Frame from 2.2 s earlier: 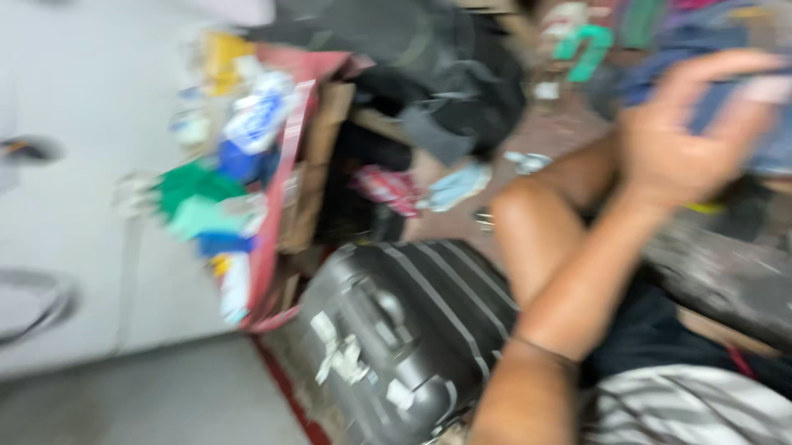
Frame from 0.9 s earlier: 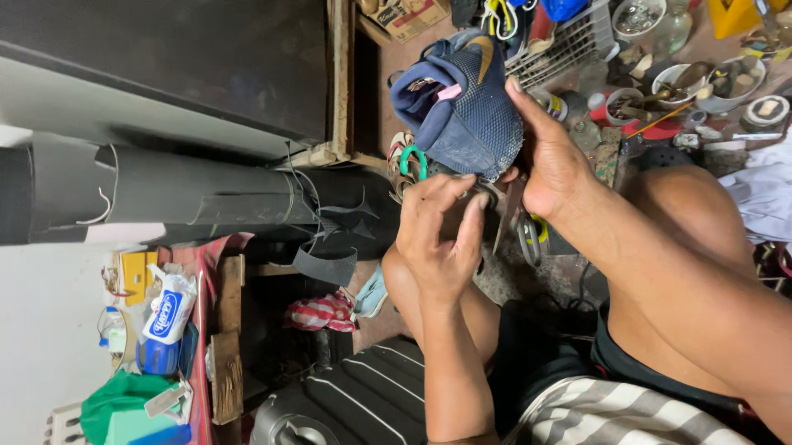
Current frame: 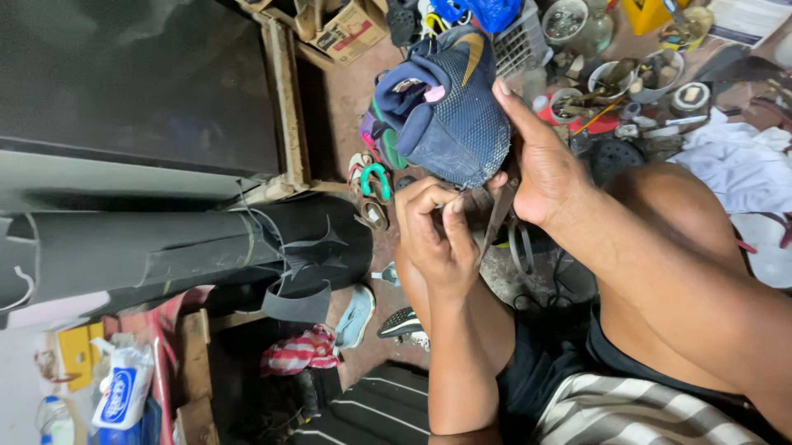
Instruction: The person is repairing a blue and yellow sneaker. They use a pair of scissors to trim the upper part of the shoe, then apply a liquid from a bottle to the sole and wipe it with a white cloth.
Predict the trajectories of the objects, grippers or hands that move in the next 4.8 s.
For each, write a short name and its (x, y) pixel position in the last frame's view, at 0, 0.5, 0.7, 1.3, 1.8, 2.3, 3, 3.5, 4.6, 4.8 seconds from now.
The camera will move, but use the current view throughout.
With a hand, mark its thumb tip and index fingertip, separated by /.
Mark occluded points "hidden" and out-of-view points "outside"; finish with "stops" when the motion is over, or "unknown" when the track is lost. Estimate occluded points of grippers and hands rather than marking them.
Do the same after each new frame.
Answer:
blue and yellow sneaker: (448, 109) (480, 95) (471, 100) (457, 116) (458, 118) (453, 120) (447, 123) (446, 145) (517, 219) (517, 216)
metal scissors: (499, 213) (524, 201) (514, 203) (509, 194) (506, 194) (501, 188) (498, 193) (511, 217) (612, 164) (610, 167)
left hand: (453, 197)/(450, 194) (462, 192)/(438, 185) (469, 187)/(445, 178) (468, 198)/(437, 201) (455, 214)/(444, 205) (459, 204)/(449, 197) (455, 204)/(449, 207) (407, 213)/(389, 202) (501, 172)/(468, 210) (502, 172)/(468, 210)
right hand: (505, 86)/(481, 99) (538, 67)/(505, 79) (531, 76)/(499, 85) (501, 95)/(482, 101) (498, 99)/(495, 109) (488, 107)/(488, 112) (480, 113)/(492, 120) (484, 114)/(466, 133) (608, 183)/(609, 153) (607, 183)/(609, 156)

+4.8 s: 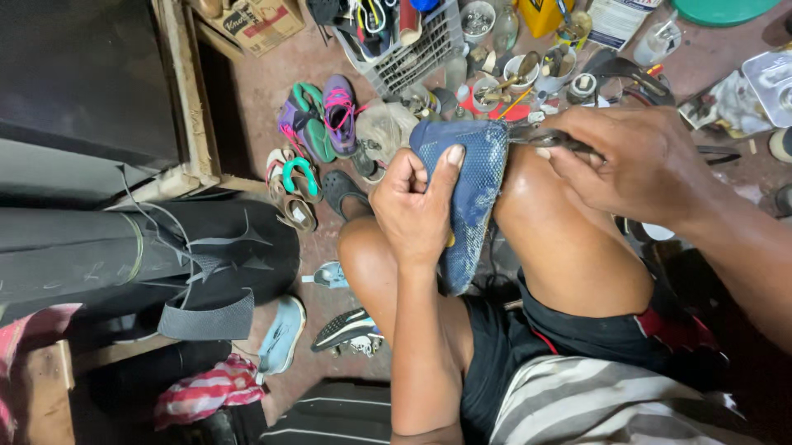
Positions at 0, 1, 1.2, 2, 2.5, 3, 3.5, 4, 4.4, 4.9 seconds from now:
blue and yellow sneaker: (470, 192) (471, 193) (467, 193) (473, 207) (481, 205) (478, 209) (476, 200) (474, 206) (473, 202) (472, 210)
metal scissors: (554, 138) (516, 185) (506, 189) (506, 193) (546, 161) (509, 190) (500, 195) (498, 175) (492, 207) (499, 196)
left hand: (454, 148)/(421, 189) (453, 147)/(421, 191) (452, 144)/(420, 189) (449, 122)/(434, 168) (461, 136)/(431, 187) (458, 126)/(431, 178) (447, 120)/(428, 172) (449, 123)/(433, 172) (443, 117)/(428, 165) (467, 146)/(448, 158)
right hand: (552, 155)/(553, 127) (537, 183)/(538, 169) (537, 182)/(532, 168) (524, 208)/(514, 190) (546, 165)/(549, 148) (536, 195)/(528, 189) (518, 205)/(503, 193) (522, 182)/(527, 186) (511, 208)/(506, 204) (516, 207)/(521, 201)

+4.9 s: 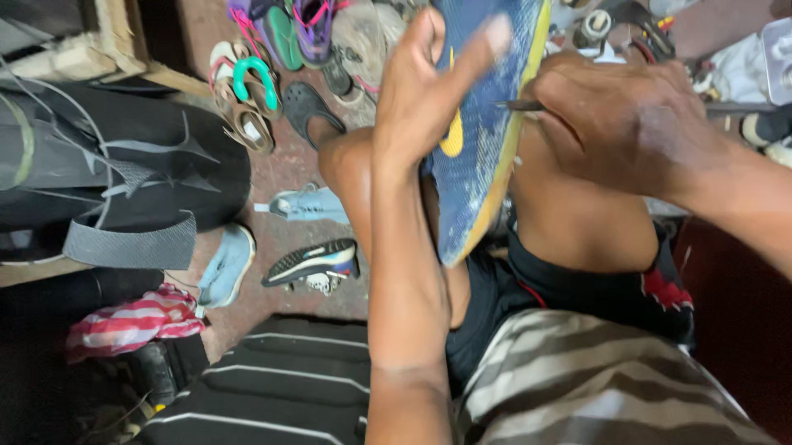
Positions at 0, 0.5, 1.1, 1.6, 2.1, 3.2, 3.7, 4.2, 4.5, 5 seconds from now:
blue and yellow sneaker: (485, 124) (475, 127) (467, 126) (461, 136) (465, 137) (383, 54) (422, 61) (469, 139) (477, 150) (466, 162)
metal scissors: (525, 106) (510, 151) (501, 156) (501, 120) (504, 132) hidden hidden (590, 171) (583, 159) hidden
left hand: (497, 34)/(466, 51) (493, 62)/(469, 43) (475, 58)/(460, 36) (469, 54)/(460, 35) (469, 51)/(456, 37) (362, 41)/(349, 44) (415, 50)/(405, 47) (472, 126)/(449, 127) (481, 141)/(464, 136) (470, 154)/(451, 143)
right hand: (542, 123)/(550, 115) (523, 143)/(525, 137) (508, 153)/(504, 138) (503, 150)/(505, 131) (506, 144)/(499, 124) (634, 141)/(643, 148) (600, 167)/(612, 168) (582, 176)/(596, 172) (582, 168)/(598, 156) (504, 126)/(494, 116)

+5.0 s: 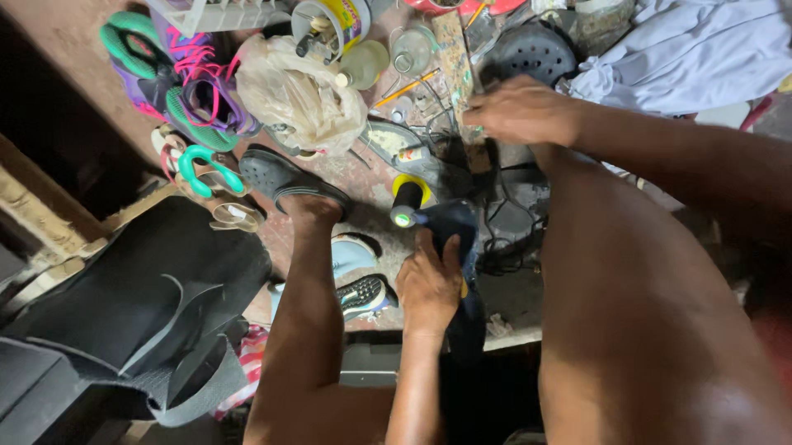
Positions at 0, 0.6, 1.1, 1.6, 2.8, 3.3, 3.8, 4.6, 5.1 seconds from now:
blue and yellow sneaker: (455, 253) (464, 246) (472, 248) (471, 234) (476, 242) (476, 247) (480, 231) (499, 231) (471, 238)
large white cloth: (687, 56) (687, 56) (687, 56) (687, 56) (687, 56) (736, 49) (710, 48) (685, 47) (685, 47)
small white glue bottle: (412, 155) (412, 155) (407, 153) (424, 129) hidden (421, 96) stops
left hand: (456, 241)/(428, 232) (473, 249)/(450, 246) (496, 260)/(477, 247) (484, 247)/(469, 244) (474, 240)/(465, 235) (468, 252)/(467, 244) (476, 237)/(466, 236) (496, 216)/(465, 211) (581, 140)/(580, 120)
right hand: (488, 131)/(470, 121) (456, 144)/(450, 132) (427, 160)/(409, 151) (440, 135)/(422, 113) (495, 92)/(481, 67) (654, 70)/(667, 68) unknown

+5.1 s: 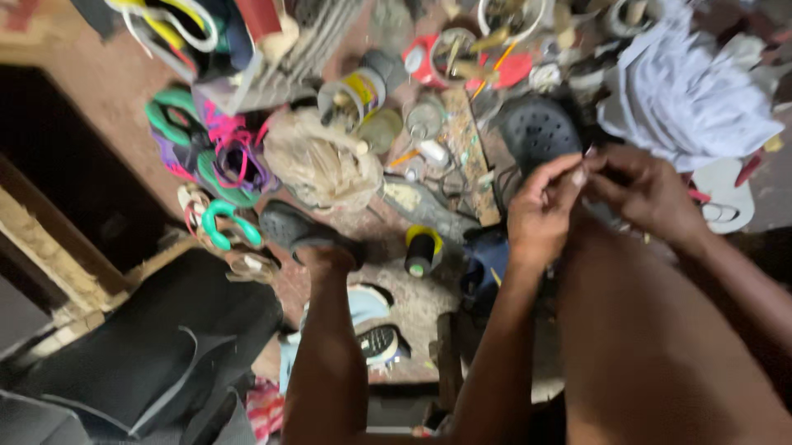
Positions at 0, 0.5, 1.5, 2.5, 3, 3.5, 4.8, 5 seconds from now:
clear glass bottle: (426, 117) (426, 117) (426, 117) (426, 117) (426, 117) (441, 108) (464, 163) (461, 162)
small white cloth wad: (584, 166) (553, 147) (547, 160) (543, 160) (540, 149) (540, 107) (489, 118) (488, 119)
left hand: (581, 174)/(579, 157) (547, 155)/(542, 145) (434, 176)/(416, 180) (426, 171)/(411, 166) (450, 125)/(404, 113) (464, 116)/(420, 105) (497, 182)/(476, 155) (496, 180)/(475, 150)
right hand: (589, 181)/(583, 176) (560, 143)/(554, 142) (549, 161)/(541, 156) (549, 161)/(541, 153) (549, 148)/(546, 145) (536, 105)/(533, 103) (495, 113)/(488, 111) (494, 112)/(488, 111)

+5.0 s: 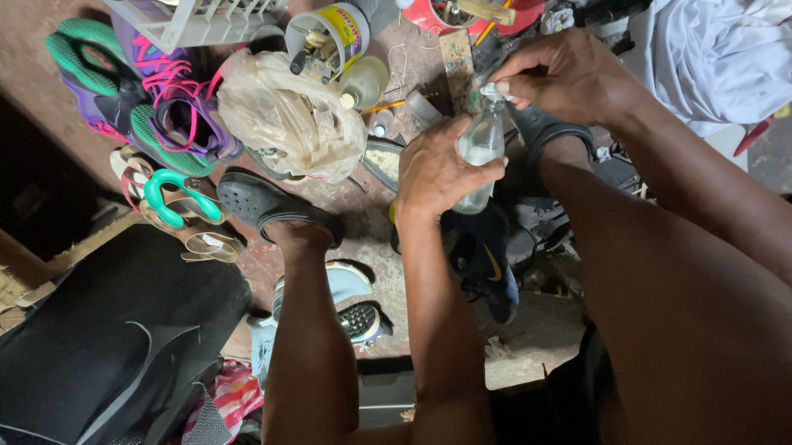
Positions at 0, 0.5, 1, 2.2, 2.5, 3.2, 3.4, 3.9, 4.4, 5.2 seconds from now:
blue and yellow sneaker: (488, 263) (488, 263) (488, 263) (463, 237) outside outside outside outside outside outside
clear glass bottle: (479, 151) (436, 104) (407, 77) outside outside outside outside hidden hidden hidden
small white cloth wad: (495, 91) (499, 80) (538, 126) outside outside outside outside outside outside outside
left hand: (502, 168)/(477, 130) (458, 118)/(427, 71) (435, 91)/(386, 55) (454, 207)/(440, 203) outside outside outside outside outside outside
right hand: (504, 83)/(495, 81) (511, 75)/(502, 68) (553, 124)/(541, 117) outside outside outside outside outside outside outside

